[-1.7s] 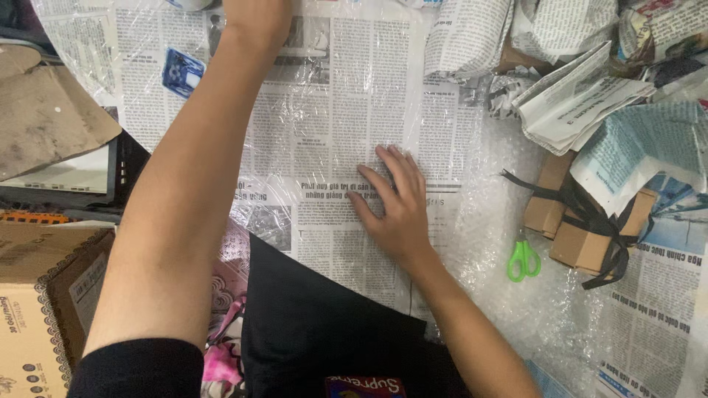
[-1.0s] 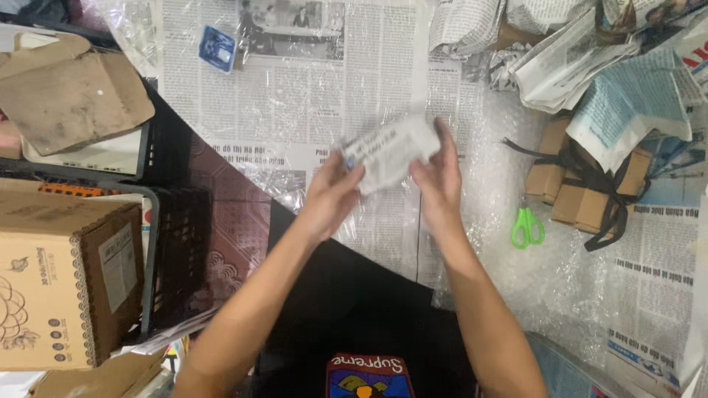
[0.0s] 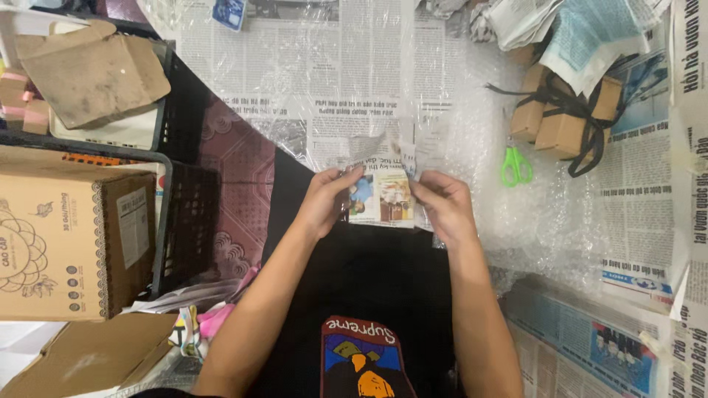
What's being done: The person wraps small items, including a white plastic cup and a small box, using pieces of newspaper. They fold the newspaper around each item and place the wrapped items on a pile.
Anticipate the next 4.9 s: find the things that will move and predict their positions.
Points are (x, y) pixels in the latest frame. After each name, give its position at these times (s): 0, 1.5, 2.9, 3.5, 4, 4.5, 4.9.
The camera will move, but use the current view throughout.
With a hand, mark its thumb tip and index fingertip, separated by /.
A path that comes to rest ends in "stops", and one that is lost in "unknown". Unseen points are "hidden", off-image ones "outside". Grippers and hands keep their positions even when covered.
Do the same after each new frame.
small newspaper piece with color print: (379, 188) (376, 170) (384, 114) (384, 113) (383, 119) (384, 118) (393, 119)
small shiny box-like item: hidden (345, 180) (388, 173) (403, 172) hidden hidden hidden
left hand: (359, 169)/(362, 175) (367, 203)/(352, 174) (400, 175)/(400, 153) (413, 179)/(412, 158) (405, 211)/(410, 163) (395, 183)/(403, 160) (396, 192)/(408, 168)
right hand: (416, 186)/(416, 176) (360, 200)/(350, 160) (404, 211)/(411, 193) (415, 203)/(413, 191) (427, 199)/(429, 183) (430, 191)/(442, 187) (423, 175)/(432, 159)

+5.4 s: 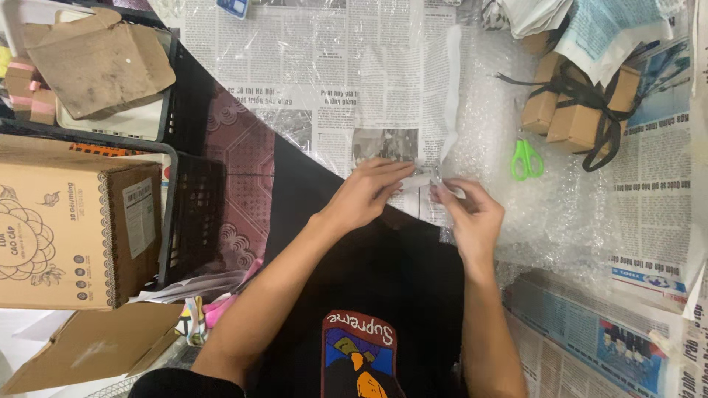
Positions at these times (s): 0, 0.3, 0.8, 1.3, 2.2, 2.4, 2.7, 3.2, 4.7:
small newspaper piece with color print: (405, 116) (411, 119) (418, 124) (415, 125) (403, 134) (407, 129) (414, 128) (416, 130) (411, 122)
left hand: (400, 187)/(415, 166) (399, 191)/(417, 169) (401, 195)/(417, 177) (403, 196)/(418, 178) (379, 202)/(366, 188) (384, 192)/(374, 184) (397, 190)/(388, 177) (396, 183)/(377, 155) (392, 167)/(383, 171)
right hand: (442, 189)/(443, 179) (444, 189)/(447, 179) (450, 181)/(452, 173) (436, 188)/(443, 164) (434, 185)/(431, 169) (436, 184)/(434, 168) (438, 184)/(435, 169) (440, 180)/(442, 166) (434, 174)/(436, 167)

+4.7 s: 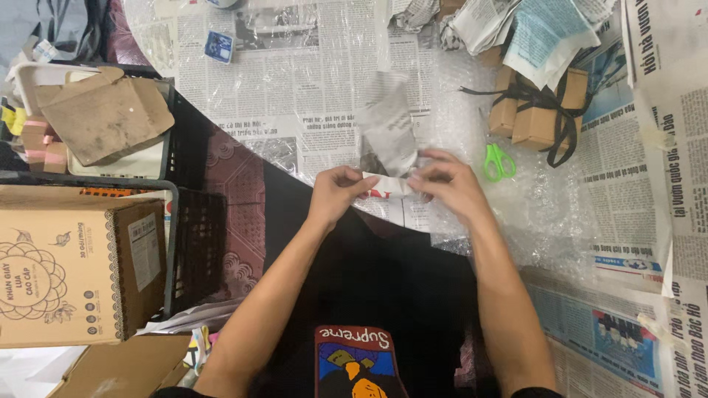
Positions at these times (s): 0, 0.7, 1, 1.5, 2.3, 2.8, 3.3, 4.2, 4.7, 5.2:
small newspaper piece with color print: (387, 138) (399, 156) (402, 149) (400, 160) (401, 158) (403, 156) (403, 167) (371, 170) (382, 171) (390, 192)
left hand: (374, 180)/(367, 184) (378, 186)/(358, 189) (378, 182)/(370, 186) (382, 188)/(375, 186) (382, 176)/(369, 187) (376, 184)/(372, 183) (380, 186)/(371, 158) (355, 184)/(359, 177) (387, 198)/(375, 174) (376, 197)/(379, 175)
right hand: (413, 183)/(415, 177) (414, 184)/(416, 179) (414, 180)/(414, 173) (412, 180)/(414, 170) (411, 186)/(412, 178) (410, 184)/(431, 159) (411, 193)/(411, 181) (402, 210)/(402, 182) (410, 197)/(410, 180) (408, 196)/(409, 181)

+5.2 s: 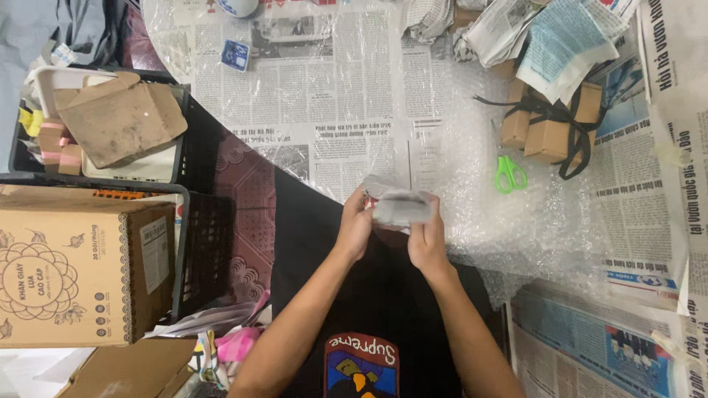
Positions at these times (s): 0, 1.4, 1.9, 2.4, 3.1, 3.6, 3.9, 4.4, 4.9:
small newspaper piece with color print: (398, 203) (406, 217) (394, 213) (398, 208) (395, 211) (391, 215) (396, 213) (398, 216) (398, 220)
left hand: (384, 208)/(388, 186) (397, 223)/(398, 202) (381, 209)/(390, 201) (395, 214)/(393, 192) (397, 224)/(390, 205) (390, 214)/(381, 212) (395, 216)/(396, 202) (397, 221)/(400, 206) (405, 225)/(403, 215)
right hand: (416, 208)/(417, 194) (414, 211)/(411, 203) (398, 234)/(404, 202) (408, 208)/(405, 193) (409, 209)/(404, 201) (402, 213)/(403, 205) (408, 208)/(411, 203) (408, 208)/(413, 203) (415, 202)/(418, 212)

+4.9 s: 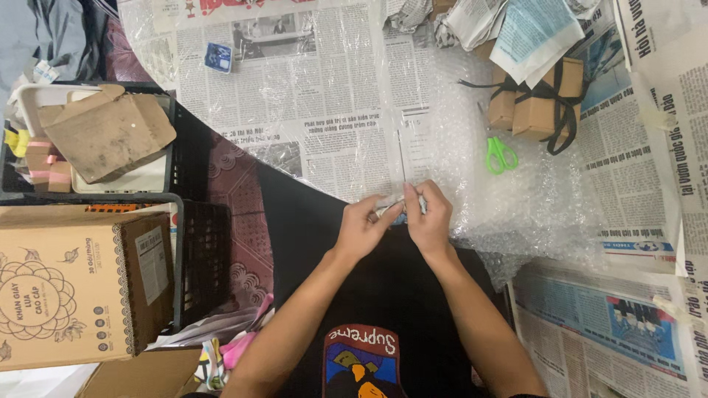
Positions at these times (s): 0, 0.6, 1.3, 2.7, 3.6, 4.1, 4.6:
small newspaper piece with color print: (393, 206) (395, 213) (398, 214) (388, 123) (380, 103) (368, 97) (362, 94)
left hand: (400, 210)/(397, 201) (403, 217)/(401, 202) (399, 204)/(403, 205) (380, 104)/(384, 113) (376, 69)/(379, 82) (347, 58)/(360, 89) (333, 58)/(346, 88)
right hand: (408, 187)/(412, 197) (412, 188)/(409, 195) (416, 181)/(413, 195) (396, 96)/(396, 104) (397, 84)/(390, 97) (359, 95)/(366, 84) (359, 105)/(356, 80)

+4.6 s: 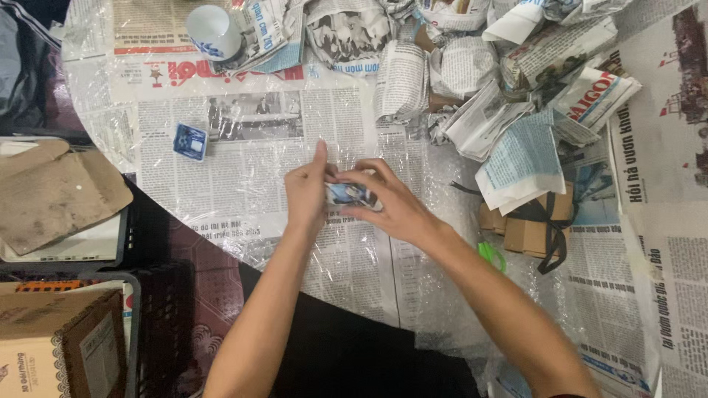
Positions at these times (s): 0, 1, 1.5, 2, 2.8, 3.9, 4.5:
white cup with blue pattern: (214, 32) (214, 32) (232, 57) (246, 77) (350, 242) (357, 264) (357, 264)
stack of blue-tinted newspaper pieces: (269, 35) (269, 35) (269, 35) (282, 77) (590, 160) (566, 209) (579, 236)
large newspaper sheet: hidden hidden hidden hidden hidden (643, 196) (495, 325)
left hand: (319, 149)/(333, 179) (313, 169)/(315, 172) (259, 117)/(218, 92) (270, 91)/(248, 80) (359, 263)/(347, 257) (359, 288)/(325, 245) outside/(428, 349)

